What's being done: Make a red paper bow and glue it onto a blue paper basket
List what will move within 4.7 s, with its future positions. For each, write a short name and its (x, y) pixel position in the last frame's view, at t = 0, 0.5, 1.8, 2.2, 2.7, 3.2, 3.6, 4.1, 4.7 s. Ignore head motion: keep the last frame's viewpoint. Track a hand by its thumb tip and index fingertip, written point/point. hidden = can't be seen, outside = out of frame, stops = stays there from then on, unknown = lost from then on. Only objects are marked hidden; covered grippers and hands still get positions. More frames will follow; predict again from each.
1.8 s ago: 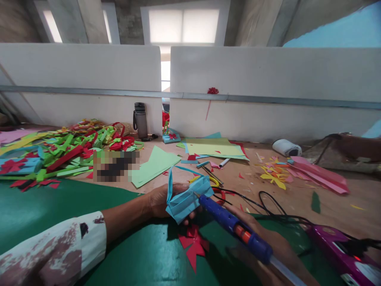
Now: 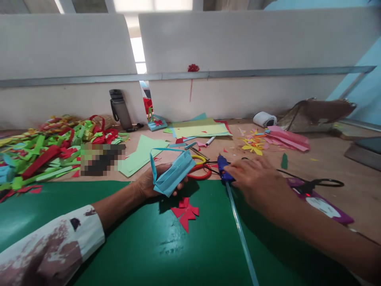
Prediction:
blue paper basket: (174, 174) (171, 172) (174, 175) (179, 181) (179, 182) (177, 182) (178, 183) (180, 186) (178, 186)
blue hot glue gun: (227, 170) (242, 174) stops
red paper bow: (185, 212) (184, 213) (180, 195) (191, 186) (190, 184) (187, 184) (187, 184) (189, 185) (187, 182)
left hand: (174, 164)/(187, 171) (170, 164)/(183, 169) (172, 165)/(187, 171) (183, 172)/(194, 175) (185, 173)/(195, 174) (185, 174)/(196, 174) (184, 174)/(195, 175) (186, 174)/(198, 174) (181, 173)/(192, 173)
right hand: (238, 177)/(225, 174) (197, 213)/(199, 212) (188, 191)/(188, 196) (198, 183)/(197, 187) (196, 180)/(195, 181) (194, 178)/(192, 182) (194, 178)/(194, 181) (194, 177)/(195, 175) (195, 178)/(193, 175)

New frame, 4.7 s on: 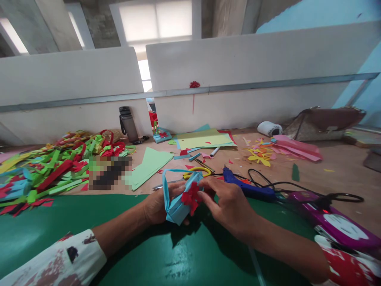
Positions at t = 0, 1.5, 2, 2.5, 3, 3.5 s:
red paper bow: (191, 197) (189, 195) (188, 195) (189, 196) (189, 195) (190, 206)
right hand: (200, 193)/(197, 189) (193, 210)/(188, 191) (193, 211)/(188, 192) (193, 211)/(188, 192) (201, 203)/(193, 185) (202, 185)/(197, 186)

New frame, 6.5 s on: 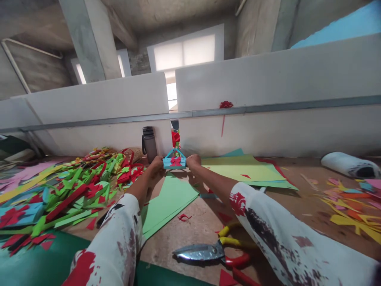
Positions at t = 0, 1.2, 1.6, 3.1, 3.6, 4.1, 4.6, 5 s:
light green paper sheets: (168, 202) (168, 202) (180, 196) (299, 205) (279, 188) stops
left hand: (170, 160)/(169, 161) (172, 222)/(170, 211) (165, 218)/(162, 210) (206, 218)/(204, 226) (207, 217)/(205, 221) (206, 215)/(205, 221) (202, 208)/(202, 217) (202, 207)/(202, 216)
right hand: (183, 155)/(186, 154) (193, 182)/(194, 175) (199, 197)/(197, 187) (248, 186)/(245, 179) (214, 184)/(213, 179) stops

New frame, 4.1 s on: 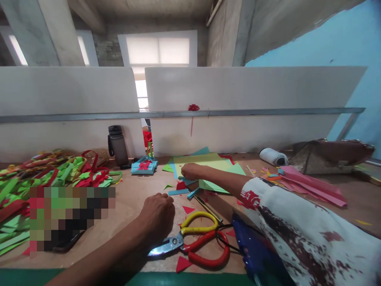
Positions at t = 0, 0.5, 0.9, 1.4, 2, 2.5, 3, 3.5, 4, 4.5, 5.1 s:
left hand: (170, 209)/(169, 214) (166, 203)/(166, 212) (166, 202)/(166, 211) (174, 180)/(172, 177) (177, 174)/(176, 171) (179, 177)/(178, 174) (180, 176)/(179, 174) (178, 173)/(177, 171) (179, 174)/(178, 171) (181, 178)/(180, 174) unknown

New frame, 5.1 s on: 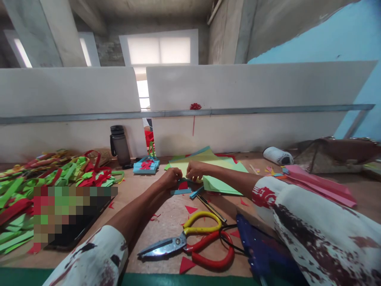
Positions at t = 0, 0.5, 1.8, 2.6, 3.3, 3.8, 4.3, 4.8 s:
black smartphone: (81, 218) (81, 218) (81, 218) (87, 216) (95, 213) (103, 202) (112, 191) (102, 195)
right hand: (184, 179)/(185, 179) (186, 179)/(187, 179) (180, 175)/(181, 174) (136, 186)/(139, 184) unknown

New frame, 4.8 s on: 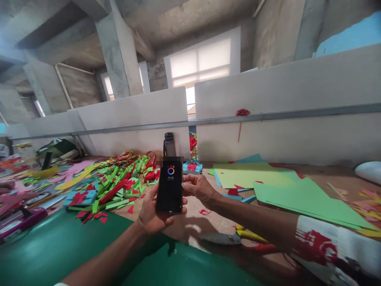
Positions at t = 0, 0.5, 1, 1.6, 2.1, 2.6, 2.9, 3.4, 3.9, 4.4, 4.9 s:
black smartphone: (170, 186) (172, 188) (174, 188) (173, 187) (173, 187) (173, 188) (173, 186) (173, 187) (171, 186) (166, 187) (149, 195)
left hand: (161, 183)/(182, 192) (165, 186)/(183, 196) (166, 186)/(185, 197) (162, 184)/(184, 192) (163, 184)/(186, 192) (161, 183)/(185, 190) (160, 183)/(180, 184) (160, 182)/(182, 186) (159, 182)/(180, 187) (157, 184)/(174, 190) (140, 192)/(157, 198)
right hand: (178, 183)/(179, 183) (182, 181)/(180, 187) (184, 184)/(181, 187) (183, 180)/(182, 187) (181, 184)/(180, 185) (183, 183)/(181, 183) (177, 214)/(180, 210) (180, 198)/(181, 192) (186, 193)/(187, 191) (195, 200)/(193, 198) (206, 223)/(206, 230)

